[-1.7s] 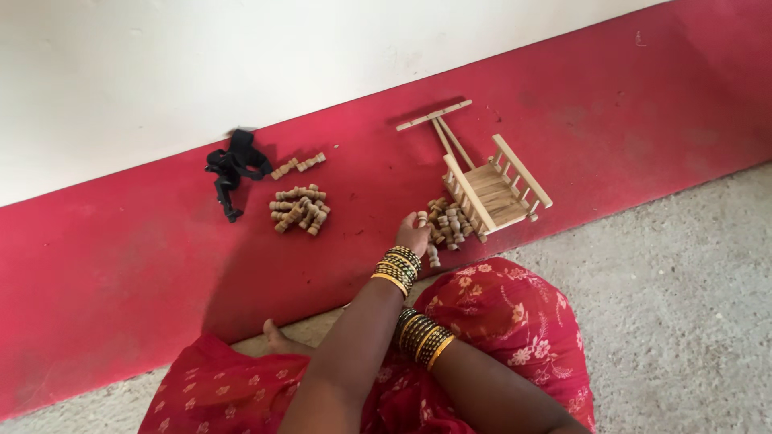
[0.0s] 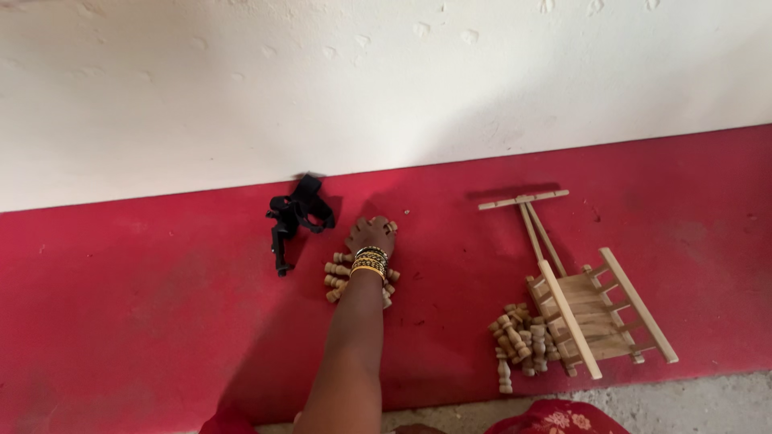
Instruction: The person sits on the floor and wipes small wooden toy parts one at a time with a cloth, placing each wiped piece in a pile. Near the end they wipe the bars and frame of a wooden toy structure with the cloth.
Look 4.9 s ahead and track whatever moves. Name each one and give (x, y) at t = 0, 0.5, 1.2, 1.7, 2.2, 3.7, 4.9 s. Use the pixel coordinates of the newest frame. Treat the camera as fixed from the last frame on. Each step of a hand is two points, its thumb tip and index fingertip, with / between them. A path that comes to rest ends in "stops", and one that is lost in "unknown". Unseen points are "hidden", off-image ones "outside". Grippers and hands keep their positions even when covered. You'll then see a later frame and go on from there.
small grey cloth: hidden outside (393, 433) (409, 386) (428, 381) hidden (426, 387)
turned wooden spindle: (388, 227) (386, 279) (377, 332) stops
turned wooden spindle: hidden (418, 339) (418, 339) (418, 339) (418, 339) (418, 339) (377, 391)
left hand: (394, 232)/(382, 221) (392, 287)/(382, 273) (408, 317)/(401, 311) (384, 399)/(384, 381) (400, 398)/(393, 384) (371, 371)/(386, 380) (373, 379)/(383, 353)

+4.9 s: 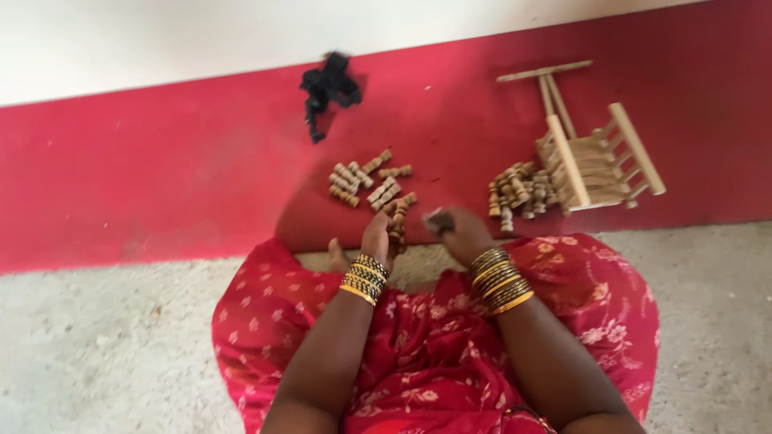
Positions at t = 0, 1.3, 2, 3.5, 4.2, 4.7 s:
small grey cloth: (437, 221) (436, 223) (453, 216) (569, 168) (535, 170) (460, 208)
turned wooden spindle: (397, 225) (419, 228) (411, 220) (487, 202) stops
turned wooden spindle: (402, 203) (402, 203) (402, 203) (402, 203) (400, 205) (413, 238)
left hand: (394, 214)/(402, 199) (417, 217)/(427, 234) (418, 217)/(430, 225) (494, 206)/(484, 190) (407, 211)/(414, 196) (401, 214)/(421, 212)
right hand: (440, 232)/(431, 225) (443, 227)/(440, 216) (450, 220)/(447, 206) (558, 169)/(566, 156) (526, 172)/(532, 158) (453, 215)/(455, 202)

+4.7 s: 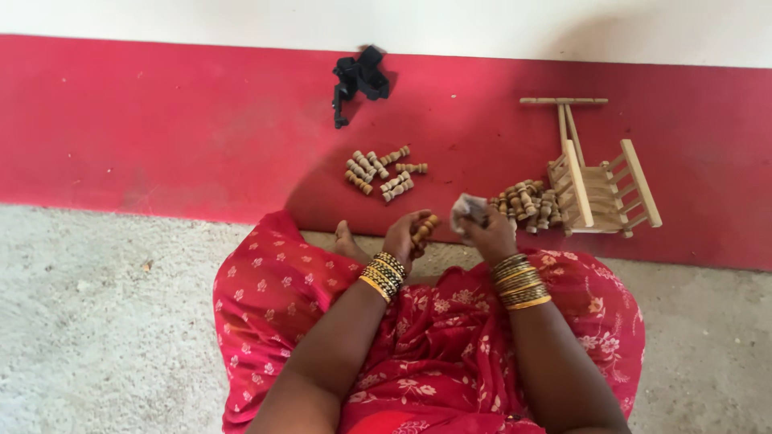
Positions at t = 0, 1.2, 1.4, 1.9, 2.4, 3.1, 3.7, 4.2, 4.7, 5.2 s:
small grey cloth: (469, 212) (453, 232) (434, 248) (463, 233) (466, 229) (447, 235) (436, 240) (429, 244) (422, 249) (531, 201)
turned wooden spindle: (423, 231) (431, 248) (431, 247) (431, 246) (426, 249) (425, 252) (423, 252) hidden hidden hidden
left hand: (413, 209)/(431, 211) (398, 210)/(439, 217) (399, 210)/(440, 217) (419, 214)/(443, 220) (423, 215)/(440, 231) (432, 223)/(447, 224) (427, 222)/(446, 223) (415, 220)/(437, 226) (409, 224)/(430, 228) (456, 209)/(457, 210)
right hand: (463, 217)/(465, 206) (437, 247)/(440, 247) (439, 243)/(438, 251) (454, 236)/(459, 232) (459, 230)/(461, 222) (439, 246)/(436, 238) (434, 248)/(436, 242) (429, 256)/(430, 246) (424, 269)/(425, 249) (519, 204)/(526, 204)

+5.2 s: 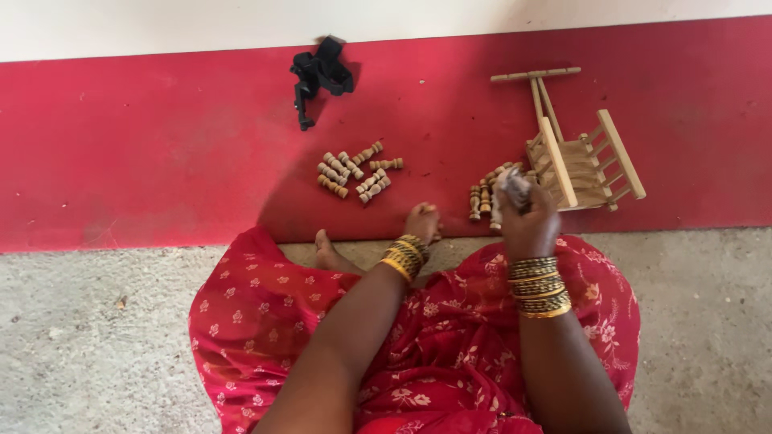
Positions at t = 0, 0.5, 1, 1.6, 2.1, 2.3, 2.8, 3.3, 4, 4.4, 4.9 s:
small grey cloth: (513, 187) (506, 185) (477, 199) (407, 234) (438, 213) (415, 243) (464, 205) (430, 232) (444, 211) (444, 213) (420, 231)
turned wooden spindle: (375, 189) (378, 187) (390, 198) (410, 223) (419, 237) (418, 231) (418, 229) (419, 229) (422, 229) (420, 233) (412, 237)
left hand: (438, 199)/(439, 200) (398, 191)/(396, 168) (393, 192)/(393, 187) (378, 207)/(419, 213) (394, 205)/(435, 216) (392, 207)/(433, 219) (424, 236)/(396, 195) (424, 231)/(405, 195) (414, 215)/(433, 215) (407, 208)/(438, 208) (387, 209)/(431, 212)
right hand: (501, 191)/(508, 190) (500, 186)/(507, 176) (472, 202)/(473, 190) (421, 232)/(417, 229) (425, 224)/(426, 230) (420, 233)/(418, 234) (450, 213)/(454, 211) (436, 235)/(436, 233) (439, 222)/(439, 212) (438, 220)/(437, 213) (424, 237)/(423, 237)

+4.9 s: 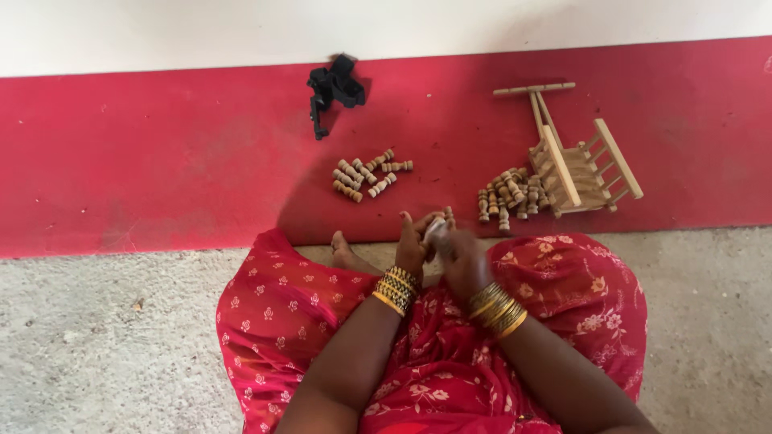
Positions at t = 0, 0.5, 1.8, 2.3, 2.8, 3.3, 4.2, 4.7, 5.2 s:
small grey cloth: (435, 231) (436, 233) (548, 177) (555, 171) (544, 174) (500, 193) (447, 227) (425, 251) (445, 225)
turned wooden spindle: (450, 217) (450, 217) (451, 217) (475, 196) stops
turned wooden spindle: (431, 235) (423, 240) (441, 217) (466, 214) stops
turned wooden spindle: (382, 184) (382, 184) (382, 184) (382, 184) (386, 185) (416, 210) (428, 239) (429, 235) (431, 243)
left hand: (402, 213)/(443, 216) (391, 216)/(439, 215) (458, 225)/(438, 215) (459, 205)/(451, 193) (391, 200)/(384, 173) (409, 198)/(424, 194) (384, 208)/(436, 216) (390, 215)/(437, 221) (396, 208)/(441, 221)
right hand: (439, 237)/(438, 237) (438, 234)/(438, 234) (541, 174)/(543, 165) (550, 168)/(551, 158) (538, 170)/(541, 159) (495, 191)/(493, 182) (435, 240)/(437, 241) (430, 241)/(431, 248) (438, 238)/(443, 238)

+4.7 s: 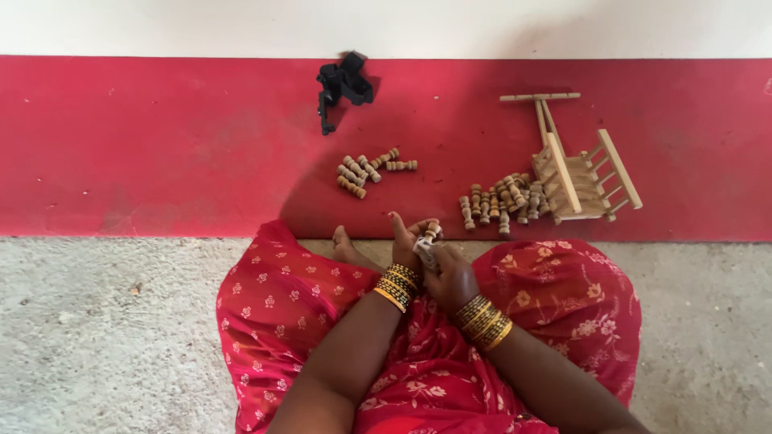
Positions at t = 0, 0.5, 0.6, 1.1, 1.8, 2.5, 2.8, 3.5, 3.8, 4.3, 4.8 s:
small grey cloth: (425, 250) (446, 225) (446, 226) (470, 215) (444, 228) (494, 203) (529, 189) (521, 184) (519, 183) (505, 187) (456, 208)
turned wooden spindle: (402, 165) (402, 165) (402, 165) (402, 165) (402, 165) (402, 165) (402, 165) (402, 165) (402, 165) (402, 182) (433, 224)
turned wooden spindle: (429, 234) (431, 242) (430, 242) (435, 229) (439, 227) (443, 225) (441, 221) (462, 202) (464, 199) stops
left hand: (391, 214)/(438, 221) (398, 207)/(442, 222) (403, 212)/(440, 221) (427, 213)/(446, 221) (438, 237)/(418, 199) (441, 233)/(439, 224) (444, 223)/(433, 211) (454, 229)/(448, 189) (442, 215)/(449, 185) (410, 181)/(400, 178) (422, 211)/(436, 213)
right hand: (431, 240)/(431, 247) (438, 238)/(443, 238) (443, 228)/(451, 225) (464, 216)/(466, 210) (444, 235)/(446, 226) (494, 202)/(494, 213) (526, 187)/(526, 180) (516, 183)/(515, 179) (516, 184)/(514, 178) (502, 190)/(497, 185) (454, 212)/(453, 213)

